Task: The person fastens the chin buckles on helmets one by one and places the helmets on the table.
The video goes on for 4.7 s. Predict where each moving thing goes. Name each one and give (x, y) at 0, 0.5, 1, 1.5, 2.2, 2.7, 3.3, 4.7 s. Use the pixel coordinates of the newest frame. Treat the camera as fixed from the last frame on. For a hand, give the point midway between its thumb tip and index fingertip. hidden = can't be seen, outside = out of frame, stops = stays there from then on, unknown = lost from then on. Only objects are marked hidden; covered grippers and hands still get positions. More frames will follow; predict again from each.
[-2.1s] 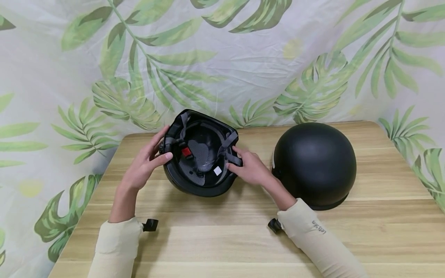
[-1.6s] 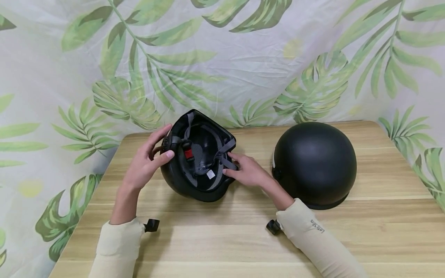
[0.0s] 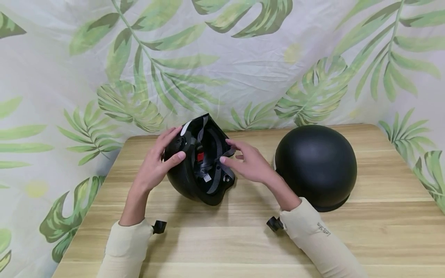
black helmet: (199, 160) (198, 161) (201, 162) (201, 161) (196, 156) (197, 155) (197, 154) (208, 155)
left hand: (176, 141) (173, 139) (173, 142) (173, 144) (168, 140) (168, 139) (166, 138) (173, 141)
right hand: (215, 149) (188, 138) (183, 142) (184, 142) (190, 136) (205, 132) (210, 133) (230, 133)

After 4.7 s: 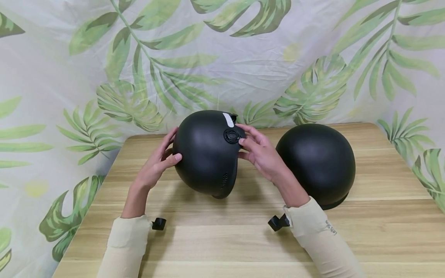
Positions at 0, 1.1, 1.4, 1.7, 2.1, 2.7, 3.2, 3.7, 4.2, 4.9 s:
black helmet: (207, 154) (203, 157) (205, 160) (206, 161) (206, 161) (211, 161) (214, 162) (212, 162) (213, 163) (216, 162)
left hand: (172, 141) (172, 140) (174, 142) (176, 143) (176, 143) (182, 145) (186, 148) stops
right hand: (229, 132) (225, 142) (227, 142) (226, 143) (227, 143) (227, 145) (223, 148) (226, 148) (227, 148) (230, 146)

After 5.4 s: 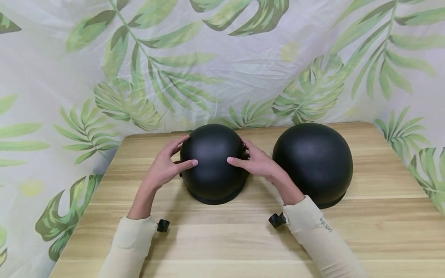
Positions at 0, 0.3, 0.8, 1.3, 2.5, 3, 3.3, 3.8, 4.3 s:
black helmet: (214, 164) (209, 164) (199, 166) (195, 167) stops
left hand: (185, 148) (179, 147) (170, 149) (166, 151) (221, 130) (254, 129) (260, 130) (266, 136) (270, 146)
right hand: (227, 147) (220, 147) (210, 149) (206, 150) (286, 142) (315, 141) (322, 142) (325, 143) (321, 142)

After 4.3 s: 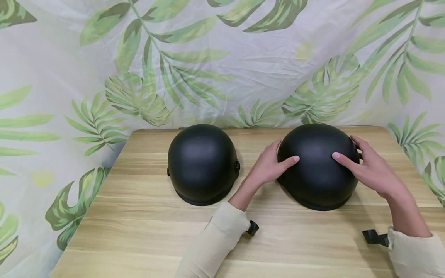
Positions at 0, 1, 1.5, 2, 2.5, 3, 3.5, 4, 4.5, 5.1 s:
black helmet: (318, 166) (316, 165) (314, 159) (314, 157) (314, 156) (315, 156) (314, 154) (318, 153) (321, 151) (322, 152)
left hand: (279, 146) (279, 144) (280, 140) (281, 139) (281, 139) (283, 139) (281, 135) (285, 135) (285, 135) (289, 135)
right hand: (333, 144) (331, 145) (334, 141) (334, 141) (334, 140) (334, 138) (336, 137) (339, 135) stops

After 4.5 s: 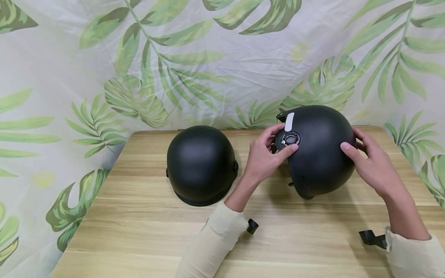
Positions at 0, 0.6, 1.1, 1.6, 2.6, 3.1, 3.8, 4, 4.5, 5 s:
black helmet: (317, 151) (318, 151) (325, 151) (319, 150) (302, 151) (308, 151) (315, 151) (318, 151) (322, 153) (321, 154)
left hand: (282, 135) (285, 135) (291, 135) (300, 135) (294, 141) (272, 132) (265, 135) (268, 137) (273, 139) (272, 141)
right hand: (338, 135) (335, 134) (339, 133) (333, 135) (323, 139) (335, 137) (341, 140) stops

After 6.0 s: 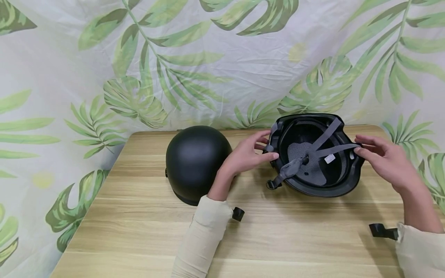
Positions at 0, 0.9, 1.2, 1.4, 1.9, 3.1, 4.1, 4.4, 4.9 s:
left hand: (265, 143) (261, 141) (258, 142) (259, 143) (259, 145) (248, 132) (243, 123) (245, 120) (250, 123)
right hand: (344, 142) (280, 167) (276, 170) (276, 170) (275, 171) (287, 165) (286, 170) (289, 165) (286, 159)

